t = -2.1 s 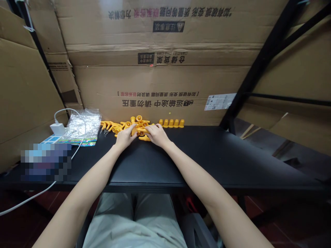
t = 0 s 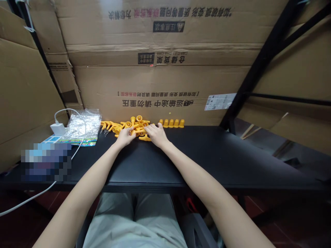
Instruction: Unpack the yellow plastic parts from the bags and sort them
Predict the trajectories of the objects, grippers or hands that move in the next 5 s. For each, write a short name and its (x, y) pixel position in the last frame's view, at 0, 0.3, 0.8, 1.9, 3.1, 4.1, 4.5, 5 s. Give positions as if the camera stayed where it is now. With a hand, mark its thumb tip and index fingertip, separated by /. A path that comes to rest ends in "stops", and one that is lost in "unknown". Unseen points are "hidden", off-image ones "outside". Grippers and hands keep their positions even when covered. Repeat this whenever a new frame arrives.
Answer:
left hand: (135, 133)/(135, 129) (134, 134)/(134, 128) (134, 133)/(135, 125) (134, 131)/(134, 122) (134, 133)/(133, 125) (136, 136)/(137, 133) (132, 138)/(133, 135) (130, 136)/(132, 132)
right hand: (147, 131)/(144, 130) (147, 132)/(144, 130) (147, 133)/(145, 131) (145, 134)/(143, 129) (146, 133)/(144, 129) (150, 131)/(147, 130) (157, 126)/(160, 125) (169, 132)/(170, 130)

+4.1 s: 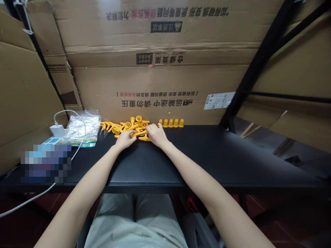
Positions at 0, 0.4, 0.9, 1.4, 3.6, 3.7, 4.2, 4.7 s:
yellow plastic cap: hidden hidden (168, 129) (161, 127) stops
yellow T-handle corkscrew: (134, 134) (131, 134) (131, 134) (129, 133) (107, 126) (106, 126) hidden hidden
left hand: (135, 137)/(136, 133) (132, 138)/(133, 135) (129, 136)/(132, 133) (128, 135)/(132, 131) (115, 128)/(114, 122) (116, 130)/(114, 124) (126, 135)/(128, 132) (127, 135)/(128, 130)
right hand: (149, 131)/(146, 130) (157, 126)/(159, 125) (169, 132)/(169, 130) (162, 134)/(160, 132) (160, 134)/(159, 131) (160, 134)/(159, 131) (152, 132)/(150, 124) (149, 134)/(147, 130)

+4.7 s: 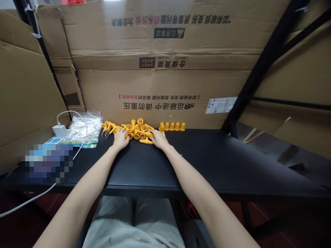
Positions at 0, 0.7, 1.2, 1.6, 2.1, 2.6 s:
yellow T-handle corkscrew: (128, 135) (135, 131) (135, 132) stops
left hand: (128, 137)/(129, 132) (134, 135)/(135, 128) (134, 135)/(135, 128) (136, 136)/(135, 131) (136, 136)/(135, 131) (134, 136)/(134, 133)
right hand: (151, 137)/(148, 132) (149, 132)/(145, 129) (144, 134)/(143, 131) (146, 134)/(144, 130) (149, 135)/(146, 131) (149, 132)/(148, 129)

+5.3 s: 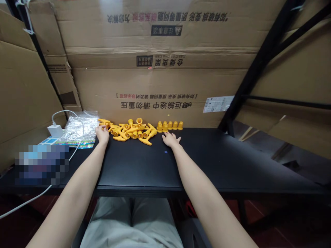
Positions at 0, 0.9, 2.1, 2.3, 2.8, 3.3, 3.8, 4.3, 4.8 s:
yellow plastic cap: hidden hidden hidden hidden hidden hidden hidden (145, 132) (173, 125)
yellow T-handle corkscrew: (145, 141) (146, 141) (138, 128) (134, 130) (132, 132) (132, 132) (132, 134) (131, 133) (122, 130)
left hand: (105, 128)/(106, 126) (114, 129)/(115, 127) (134, 135)/(134, 124) (132, 134)/(133, 126) (130, 134)/(131, 129) (131, 135)/(132, 129) (132, 136)/(132, 131) (132, 136)/(132, 131) (124, 132)/(123, 129)

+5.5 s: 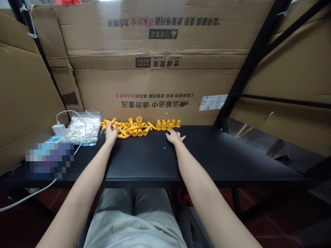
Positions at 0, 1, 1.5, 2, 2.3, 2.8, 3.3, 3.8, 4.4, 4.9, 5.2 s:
yellow plastic cap: hidden hidden hidden hidden hidden hidden hidden (118, 118) (128, 122) (137, 126) (143, 128)
yellow T-handle corkscrew: hidden hidden hidden hidden hidden hidden hidden (121, 123) (136, 128) (138, 128) (131, 127)
right hand: (167, 133)/(167, 130) (166, 131)/(167, 129) (163, 133)/(164, 132) (163, 133)/(164, 132) (163, 133)/(165, 132) (163, 133)/(164, 131) (163, 133)/(164, 132) (163, 133)/(164, 132) (139, 131)/(137, 124) (139, 132)/(139, 130) (140, 130)/(140, 126)

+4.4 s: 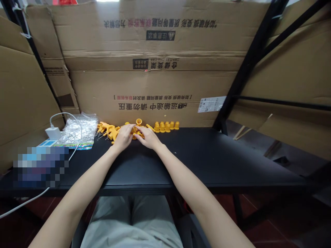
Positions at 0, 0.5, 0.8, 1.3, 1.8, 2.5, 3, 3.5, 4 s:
yellow plastic cap: (125, 124) (134, 128) (140, 130) (142, 130) (141, 133) (141, 133) (142, 131) (140, 133) (156, 127)
yellow T-handle corkscrew: (133, 130) (135, 130) (128, 130) (127, 131) (128, 134) (127, 134) (128, 134) (127, 134) (124, 133)
left hand: (130, 132)/(135, 125) (131, 134)/(138, 129) (123, 132)/(125, 125) (127, 134)/(126, 128) (128, 137)/(128, 131) (128, 137)/(129, 132) (129, 136)/(129, 132) (129, 137)/(129, 132) (126, 135)/(125, 131)
right hand: (136, 134)/(135, 127) (137, 134)/(136, 132) (137, 133)/(137, 129) (140, 132)/(139, 127) (139, 136)/(138, 133) (140, 135)/(138, 133) (140, 133)/(139, 131) (139, 135)/(137, 132) (153, 127)/(154, 126)

